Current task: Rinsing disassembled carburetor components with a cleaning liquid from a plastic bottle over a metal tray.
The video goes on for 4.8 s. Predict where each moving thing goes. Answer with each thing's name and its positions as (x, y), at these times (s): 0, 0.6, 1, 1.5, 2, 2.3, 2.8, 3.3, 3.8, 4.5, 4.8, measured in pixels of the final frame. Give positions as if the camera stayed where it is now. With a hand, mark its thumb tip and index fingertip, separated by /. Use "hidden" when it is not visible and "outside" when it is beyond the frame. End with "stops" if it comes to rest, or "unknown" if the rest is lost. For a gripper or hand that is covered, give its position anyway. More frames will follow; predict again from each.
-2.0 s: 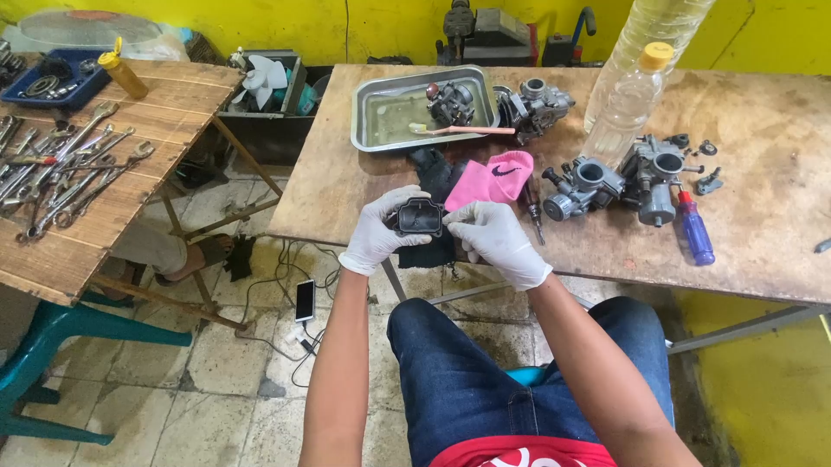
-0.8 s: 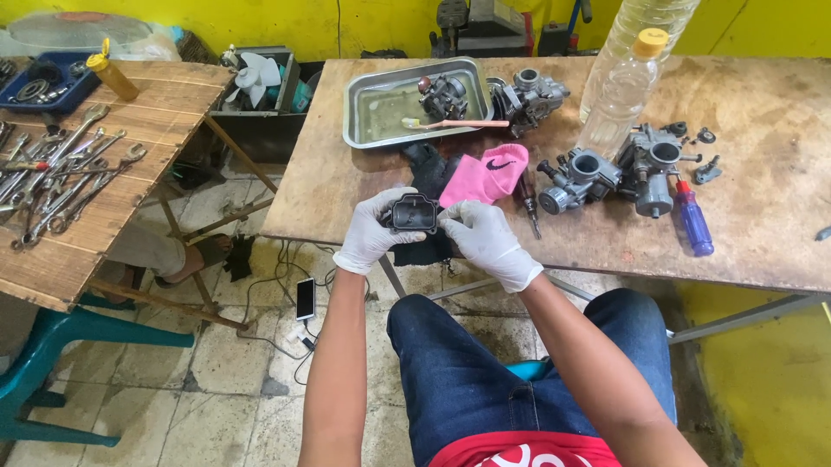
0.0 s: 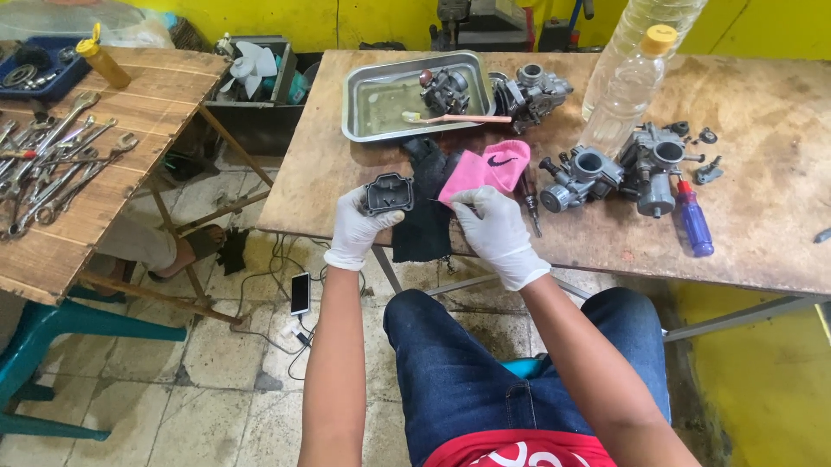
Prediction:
small clear plastic bottle with yellow cap: (626, 93) (626, 93) (626, 93) (626, 93) (626, 93) (626, 93) (624, 96) (626, 85) (550, 129) (494, 184) (489, 188)
thin cleaning pick with pale handle: (444, 204) (437, 181) (441, 196) (438, 206) (435, 218) stops
right hand: (452, 207)/(452, 199) (447, 189)/(440, 177) (449, 208)/(441, 203) (416, 224)/(425, 197) (565, 130)/(575, 93) (616, 79)/(654, 74) (608, 84)/(658, 63) (618, 70)/(666, 34) (551, 126)/(586, 64) (473, 189)/(521, 128) (477, 199)/(529, 122)

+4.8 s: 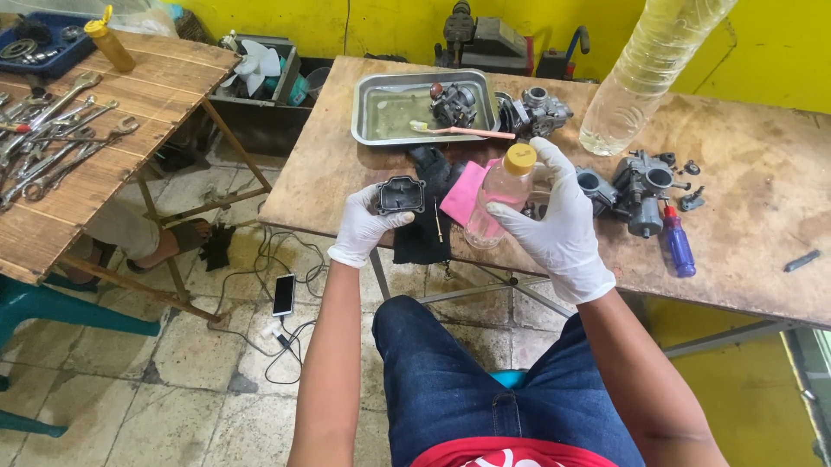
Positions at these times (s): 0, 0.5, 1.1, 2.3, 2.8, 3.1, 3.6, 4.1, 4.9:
dark metal carburetor float bowl: (400, 196) (401, 196) (401, 195) (377, 160) (395, 107) (404, 103) (423, 91) (420, 100) (421, 106)
small clear plastic bottle with yellow cap: (500, 196) (506, 203) (502, 206) (505, 100) (488, 58) (436, 20) (463, 4) outside (466, 12)
left hand: (421, 217)/(404, 188) (419, 217)/(403, 188) (422, 217)/(405, 188) (398, 173)/(383, 156) (413, 116)/(398, 106) (426, 110)/(406, 104) (442, 102)/(415, 83) (438, 112)/(411, 85) (441, 113)/(413, 86)
right hand: (488, 206)/(542, 137) (487, 208)/(530, 154) (507, 238)/(545, 162) (466, 134)/(468, 155) (487, 85)/(436, 60) (415, 54)/outside (454, 14)/outside (476, 6)/outside (457, 25)/outside

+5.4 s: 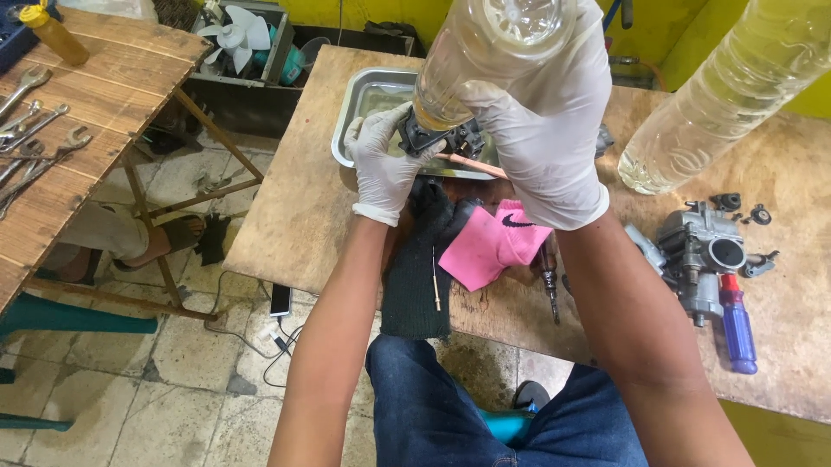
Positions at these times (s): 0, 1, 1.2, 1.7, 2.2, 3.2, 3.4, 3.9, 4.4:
dark metal carburetor float bowl: (421, 132) (413, 119) (401, 116) (388, 108) (394, 110) (409, 118) (410, 119) (418, 120) (422, 126)
small clear plastic bottle with yellow cap: (478, 56) (522, 36) (517, 39) (513, 44) (523, 38) (517, 44) (515, 45) (524, 36) (521, 41)
left hand: (444, 142)/(413, 105) (440, 132)/(414, 105) (429, 126)/(397, 88) (398, 110)/(391, 98) (423, 122)/(387, 93) (440, 132)/(404, 94) (441, 134)/(404, 94) (444, 136)/(406, 97) (448, 139)/(409, 99)
right hand: (464, 80)/outside (553, 10)/outside (540, 12)/outside (539, 8)/outside (566, 0)/outside (533, 16)/outside (529, 17)/outside (525, 27)/outside (517, 43)/outside

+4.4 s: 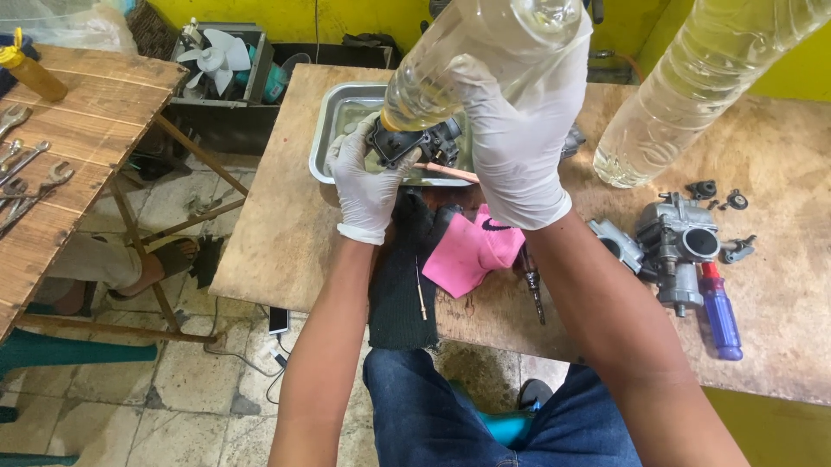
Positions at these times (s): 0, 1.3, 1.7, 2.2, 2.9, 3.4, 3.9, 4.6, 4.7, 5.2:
dark metal carburetor float bowl: (393, 140) (389, 139) (378, 137) (360, 140) (347, 125) (354, 127) (364, 133) (378, 139) (379, 139) (374, 145)
small clear plastic bottle with yellow cap: (467, 58) (465, 57) (467, 63) (463, 65) (478, 56) (470, 60) (468, 61) (464, 68) (465, 66) (457, 74)
left hand: (420, 151)/(378, 115) (413, 149)/(378, 117) (402, 143)/(364, 117) (344, 161)/(348, 118) (372, 132)/(353, 121) (367, 126)/(361, 120) (377, 131)/(381, 132) (361, 124)/(379, 116) (363, 124)/(382, 118) (358, 127)/(380, 124)
right hand: (463, 61)/outside (446, 58)/outside (455, 56)/outside (453, 57)/outside (470, 42)/outside (466, 45)/outside (463, 49)/outside (450, 68)/(539, 4) (448, 67)/(534, 4) (431, 89)/(524, 9)

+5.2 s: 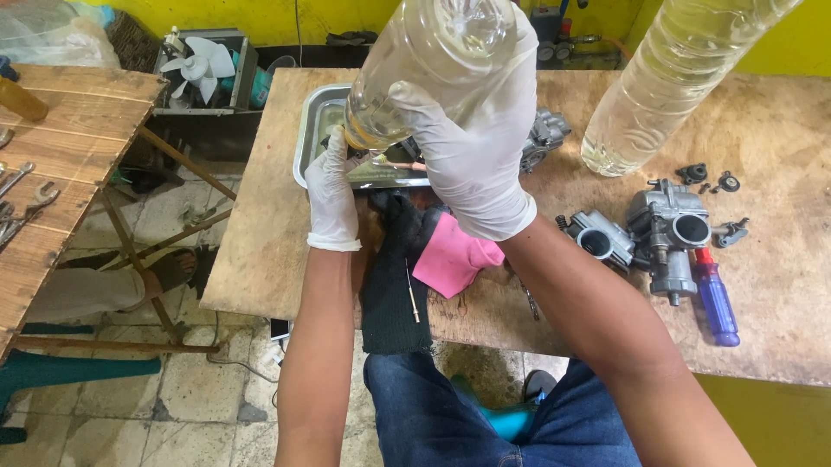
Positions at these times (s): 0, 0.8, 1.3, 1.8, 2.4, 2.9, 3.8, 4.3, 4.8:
small clear plastic bottle with yellow cap: (423, 71) (441, 62) stops
left hand: (336, 129)/(360, 124) (333, 127)/(359, 124) (325, 129)/(342, 118) (326, 129)/(342, 120) (327, 127)/(347, 119) stops
right hand: (397, 89)/(486, 0) (424, 53)/outside (464, 18)/outside (462, 20)/outside (461, 23)/outside stops

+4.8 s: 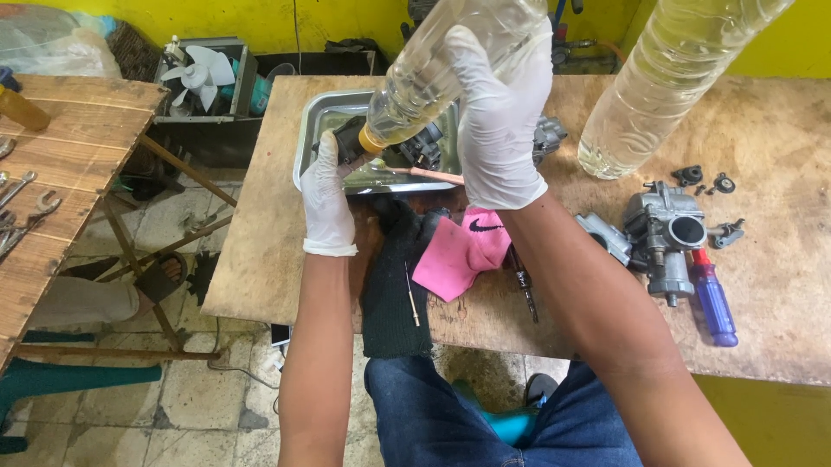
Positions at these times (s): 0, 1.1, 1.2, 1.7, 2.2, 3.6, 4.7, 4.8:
dark metal carburetor float bowl: (348, 141) (353, 131) (354, 133) (365, 139) (364, 141) (349, 143) stops
small clear plastic bottle with yellow cap: (443, 67) (468, 54) (467, 55) (466, 59) (468, 58) (457, 64) (440, 64) (441, 64)
left hand: (328, 136)/(350, 129) (375, 147)/(358, 152) (379, 150)/(336, 130) (392, 155)/(345, 118) (379, 159)/(348, 123) (351, 162)/(333, 126) (375, 159)/(340, 128) (376, 159)/(340, 127)
right hand: (456, 33)/outside (500, 11)/outside (498, 11)/outside (492, 12)/outside (491, 12)/outside (480, 22)/outside (425, 61)/outside (421, 62)/(497, 0)

